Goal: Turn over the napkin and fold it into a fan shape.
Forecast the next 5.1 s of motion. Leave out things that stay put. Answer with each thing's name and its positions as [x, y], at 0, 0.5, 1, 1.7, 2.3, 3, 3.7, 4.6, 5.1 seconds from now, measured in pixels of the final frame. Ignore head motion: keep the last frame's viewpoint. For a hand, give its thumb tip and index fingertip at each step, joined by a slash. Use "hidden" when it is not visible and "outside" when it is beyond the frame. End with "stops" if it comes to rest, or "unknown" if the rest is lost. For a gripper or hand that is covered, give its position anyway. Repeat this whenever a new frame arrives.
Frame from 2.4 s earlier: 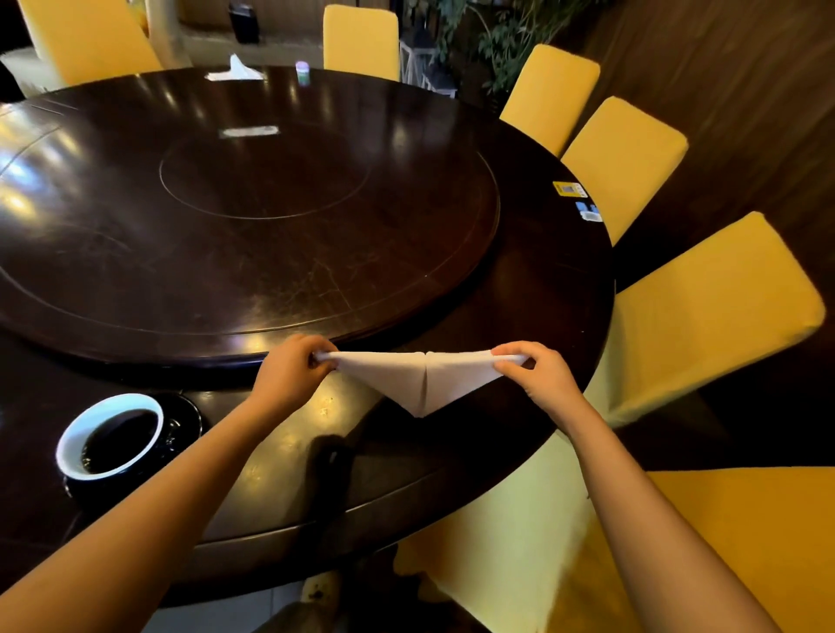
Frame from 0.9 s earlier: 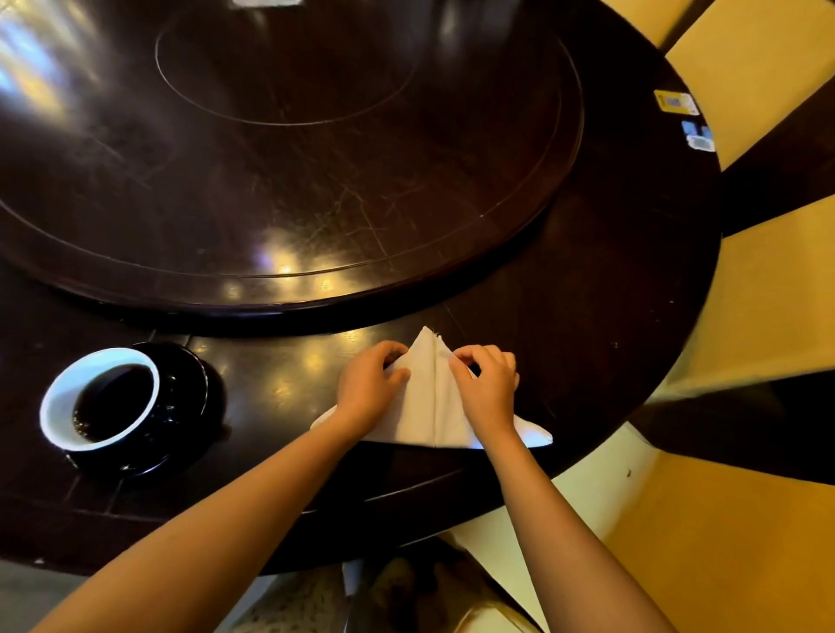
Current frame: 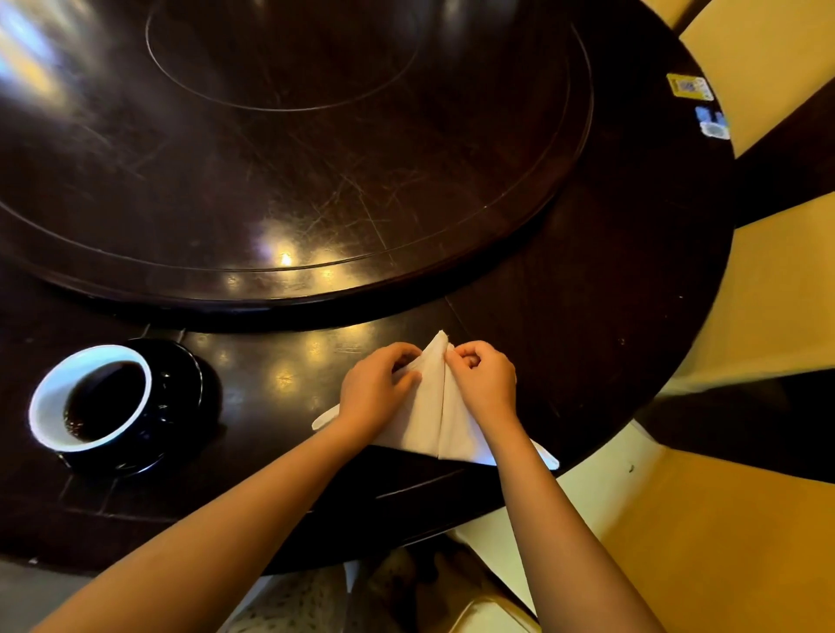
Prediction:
white cloth napkin: [437, 407] [437, 411] [439, 414] [428, 412] [422, 408] [425, 426] [427, 403] [432, 409] [425, 413]
left hand: [418, 367]/[420, 348] [421, 368]/[420, 348] [422, 386]/[419, 360] [385, 412]/[363, 387] [360, 342]/[363, 327] [412, 499]/[418, 485] [390, 478]/[396, 468] [384, 482]/[395, 474] [395, 484]/[394, 477]
right hand: [446, 348]/[450, 356] [450, 346]/[451, 352] [456, 349]/[459, 358] [441, 347]/[453, 347] [461, 384]/[459, 369] [468, 377]/[467, 371] [487, 395]/[493, 385] [501, 396]/[497, 396] [459, 385]/[449, 351]

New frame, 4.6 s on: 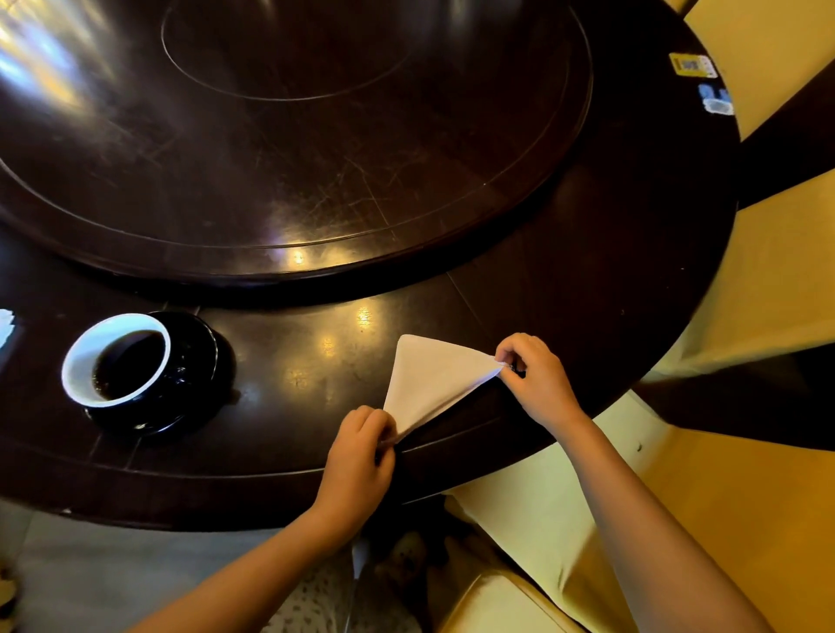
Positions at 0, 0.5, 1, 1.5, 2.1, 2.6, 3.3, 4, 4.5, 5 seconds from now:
white cloth napkin: [433, 375] [426, 377] [427, 379] [445, 370] [430, 376] [420, 361] [421, 367] [337, 374] [264, 397] [240, 390]
left hand: [388, 443]/[398, 434] [399, 446]/[397, 438] [401, 466]/[400, 447] [452, 365]/[437, 327] [411, 362]/[374, 338] [407, 355]/[411, 345] [406, 379]/[406, 386] [300, 384]/[289, 344] [226, 382]/[213, 331] [239, 412]/[254, 381]
right hand: [500, 364]/[497, 362] [459, 350]/[449, 319] [459, 353]/[459, 321] [463, 349]/[466, 311] [461, 350]/[462, 313] [430, 363]/[409, 347] [444, 356]/[456, 370] [363, 384]/[360, 380] [306, 396]/[291, 387] [241, 431]/[248, 413]

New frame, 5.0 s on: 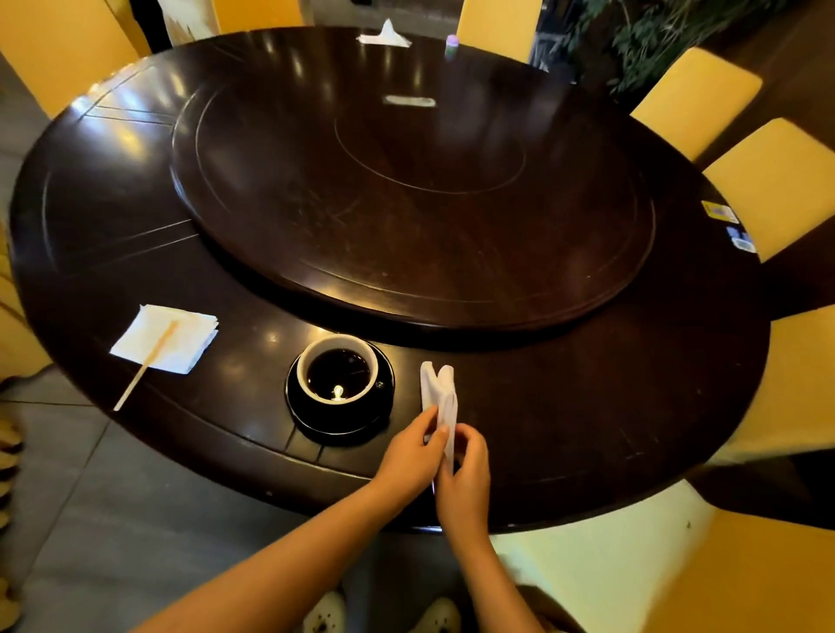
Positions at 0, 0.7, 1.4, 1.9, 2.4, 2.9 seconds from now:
white cloth napkin: [441, 407] [426, 422] [428, 417] [434, 417] stops
left hand: [447, 424]/[446, 402] [424, 486]/[412, 473] [417, 479]/[417, 477] [426, 485]/[419, 482] [429, 478]/[421, 476] [436, 489]/[419, 480]
right hand: [439, 441]/[448, 426] [473, 405]/[444, 374] [461, 383]/[455, 380] [420, 351]/[438, 373] [427, 352]/[427, 362] [495, 416]/[493, 387]

